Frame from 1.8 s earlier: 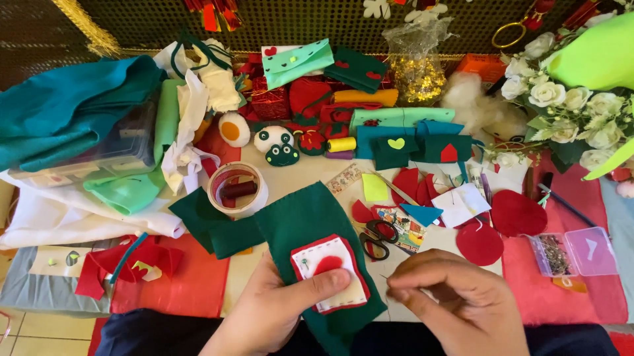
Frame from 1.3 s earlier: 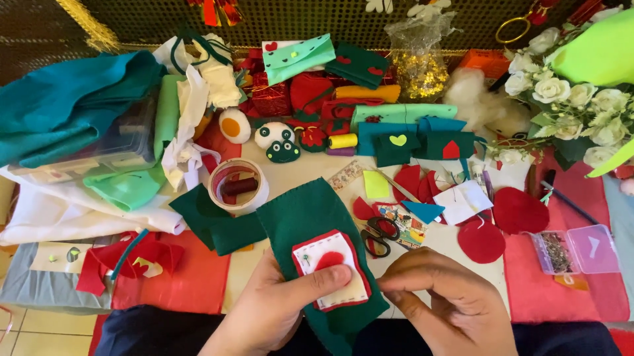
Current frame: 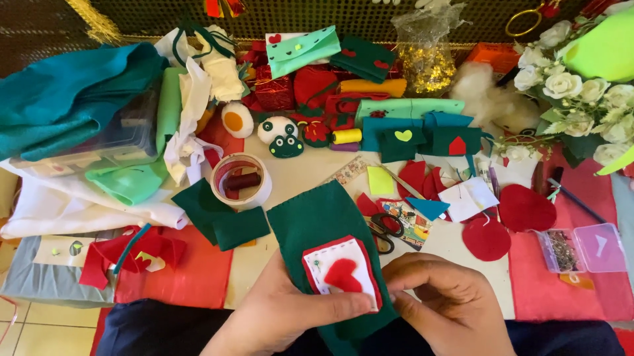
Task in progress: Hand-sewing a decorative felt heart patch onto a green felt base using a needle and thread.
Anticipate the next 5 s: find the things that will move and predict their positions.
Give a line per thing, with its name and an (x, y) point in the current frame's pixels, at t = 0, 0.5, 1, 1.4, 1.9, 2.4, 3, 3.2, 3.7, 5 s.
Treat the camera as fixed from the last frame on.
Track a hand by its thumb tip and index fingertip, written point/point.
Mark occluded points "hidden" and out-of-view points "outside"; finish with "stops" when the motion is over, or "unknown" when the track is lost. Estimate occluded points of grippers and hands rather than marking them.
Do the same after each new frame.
green felt piece with heart patch: (330, 259) (327, 259) (319, 257) (324, 257) (324, 255) (324, 251) (322, 248) (322, 250) (323, 253) (317, 249)
left hand: (371, 303)/(365, 244) (368, 300)/(364, 255) (366, 290)/(359, 262) (370, 294)/(363, 255) (367, 289)/(358, 254) (367, 280)/(359, 239) (360, 279)/(352, 237) (359, 284)/(347, 235) (359, 283)/(352, 240) (355, 279)/(340, 227)
right hand: (392, 293)/(384, 288) (386, 296)/(383, 295) (388, 299)/(393, 288) (384, 299)/(402, 286) (390, 292)/(394, 268) (395, 278)/(396, 258) (613, 306)/(574, 295) (547, 253)/(565, 251) (383, 302)/(385, 278) (514, 230)/(520, 197)

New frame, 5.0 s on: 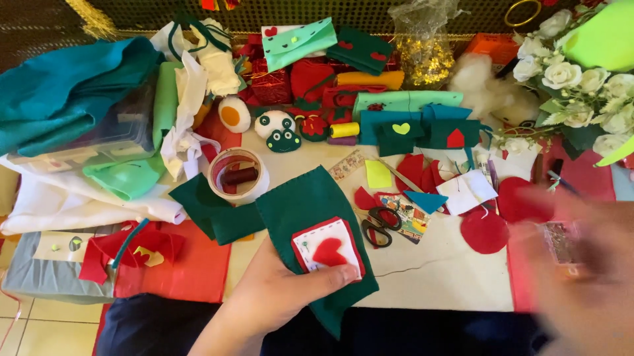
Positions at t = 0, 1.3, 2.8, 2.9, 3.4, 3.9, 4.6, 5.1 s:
green felt piece with heart patch: (317, 242) (325, 246) (322, 247) (323, 250) (315, 248) (323, 253) (332, 250) (325, 247)
sewing needle with thread: hidden (512, 266) hidden (436, 262) hidden hidden hidden hidden
left hand: (355, 272)/(340, 221) (360, 277)/(351, 229) (357, 275)/(355, 249) (339, 253)/(340, 228) (309, 238)/(339, 217) (349, 263)/(340, 219) (354, 269)/(361, 239) (358, 268)/(358, 241)
right hand: (515, 221)/(521, 189) (528, 261)/(514, 253) (397, 300)/(402, 312) (423, 276)/(418, 252) (373, 311)/(378, 276) (387, 283)/(398, 283) (382, 286)/(404, 283) (441, 262)/(414, 244)

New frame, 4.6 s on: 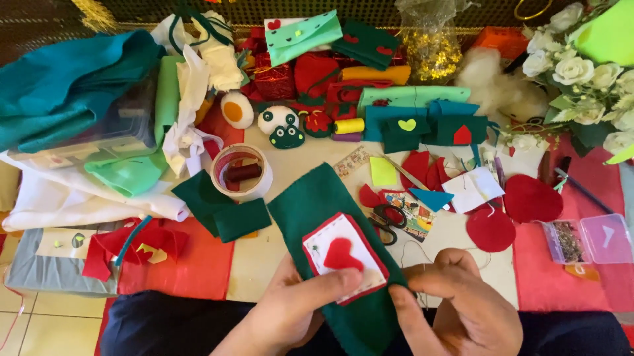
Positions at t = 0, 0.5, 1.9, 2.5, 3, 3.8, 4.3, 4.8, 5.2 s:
sewing needle with thread: hidden hidden (388, 282) (390, 283) (386, 284) (388, 284) (391, 301) (383, 289) (377, 285)
left hand: (359, 270)/(365, 239) (364, 269)/(364, 242) (377, 273)/(369, 232) (383, 281)/(378, 247) (375, 274)/(360, 229) (383, 267)/(367, 230) (382, 274)/(376, 239) (367, 260)/(360, 230) (369, 254)/(364, 232)
right hand: (387, 288)/(410, 285) (449, 264)/(421, 246) (389, 291)/(417, 322) (386, 289)/(417, 324) (387, 289)/(407, 316) (381, 291)/(414, 327) (369, 319)/(395, 303) (377, 303)/(389, 303) (385, 300)/(397, 307)

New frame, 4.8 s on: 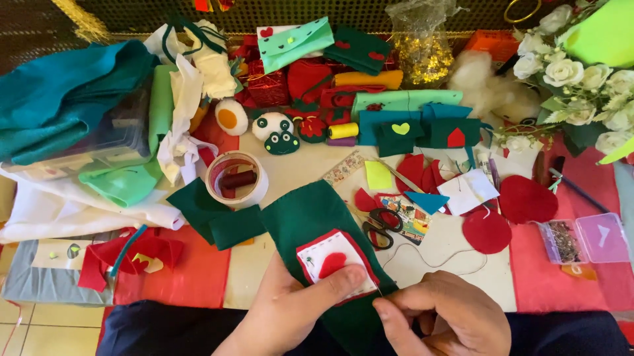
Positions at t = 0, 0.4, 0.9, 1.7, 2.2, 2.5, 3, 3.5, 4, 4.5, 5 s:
green felt piece with heart patch: (329, 257) (328, 259) (327, 259) (327, 261) (327, 260) (323, 258) (335, 262) (346, 255) (366, 278) (355, 279) (342, 271)
sewing needle with thread: (379, 291) (373, 287) (372, 287) (376, 290) (378, 290) (371, 293) (375, 282) (378, 272) (431, 256) (436, 252) (441, 249)
left hand: (362, 262)/(355, 233) (364, 257)/(359, 234) (359, 255)/(359, 232) (359, 265)/(352, 234) (364, 268)/(352, 231) (356, 267)/(355, 246) (370, 271)/(369, 256) (375, 277)/(361, 250) (384, 305)/(382, 260) (371, 304)/(375, 275) (358, 289)/(367, 254)
right hand: (373, 305)/(385, 304) (382, 302)/(394, 308) (385, 298)/(395, 300) (373, 295)/(381, 302) (377, 294)/(384, 305) (371, 309)/(378, 290) (378, 307)/(412, 288) (384, 273)/(385, 268) (443, 257)/(433, 263) (599, 183)/(598, 192) (417, 277)/(391, 274)

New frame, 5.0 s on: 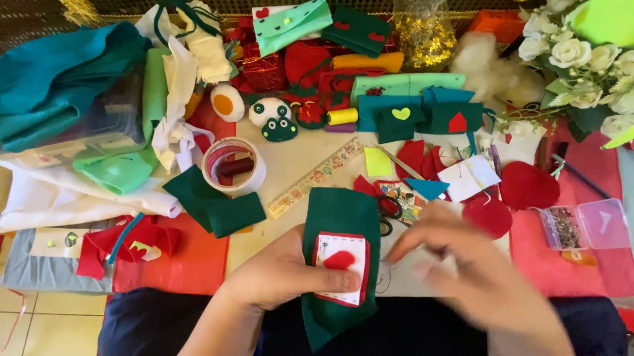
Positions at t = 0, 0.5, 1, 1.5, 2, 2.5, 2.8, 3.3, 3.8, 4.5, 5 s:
green felt piece with heart patch: (341, 262) (341, 265) (342, 268) (336, 263) (340, 263) (346, 266) (355, 277) (341, 268) (338, 273) (331, 254) (356, 274)
sewing needle with thread: (442, 240) (447, 236) (424, 243) (403, 250) (453, 219) (503, 189) (485, 183) (441, 185) (417, 191) hidden hidden
left hand: (357, 281)/(366, 245) (355, 286)/(361, 256) (352, 296)/(364, 260) (350, 280)/(357, 243) (352, 286)/(361, 247) (357, 291)/(367, 253) (362, 312)/(367, 280) (354, 290)/(364, 254) (347, 298)/(362, 262) (377, 269)/(361, 220) (374, 281)/(379, 258)
right hand: (417, 269)/(391, 265) (472, 231)/(461, 227) (592, 167)/(579, 154) (373, 295)/(367, 284) (476, 213)/(473, 203) (526, 177)/(525, 177) (506, 173)/(502, 173) (450, 179)/(451, 167) (430, 192)/(429, 183) (390, 306)/(406, 262) (407, 313)/(407, 295)

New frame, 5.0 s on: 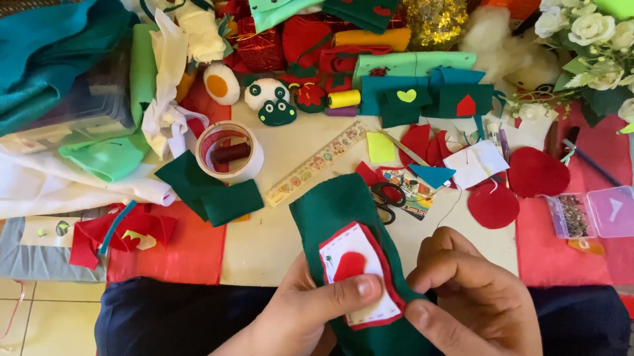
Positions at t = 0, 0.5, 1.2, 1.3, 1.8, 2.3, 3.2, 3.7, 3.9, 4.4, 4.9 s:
green felt piece with heart patch: (357, 265) (323, 267) (325, 240) (327, 238) (337, 251) (347, 258) (371, 283) (372, 285) (367, 270) (332, 236) (322, 223)
sewing needle with thread: hidden hidden hidden hidden hidden hidden hidden (437, 253) (421, 242) (393, 222) hidden
left hand: (375, 273)/(380, 248) (384, 306)/(386, 275) (356, 257)/(348, 211) (354, 246)/(340, 205) (359, 254)/(358, 226) (374, 293)/(380, 252) (392, 336)/(394, 310) (395, 330)/(397, 286) (388, 308)/(392, 273) (350, 239)/(354, 208) (298, 206)/(346, 182)
right hand: (409, 306)/(409, 286) (395, 296)/(412, 300) (391, 292)/(393, 274) (391, 282)/(391, 273) (394, 295)/(393, 283) (409, 302)/(404, 286) (412, 258)/(429, 231) (438, 237)/(455, 217) (437, 197)/(461, 166) (448, 230)/(400, 218) (438, 231)/(404, 239)

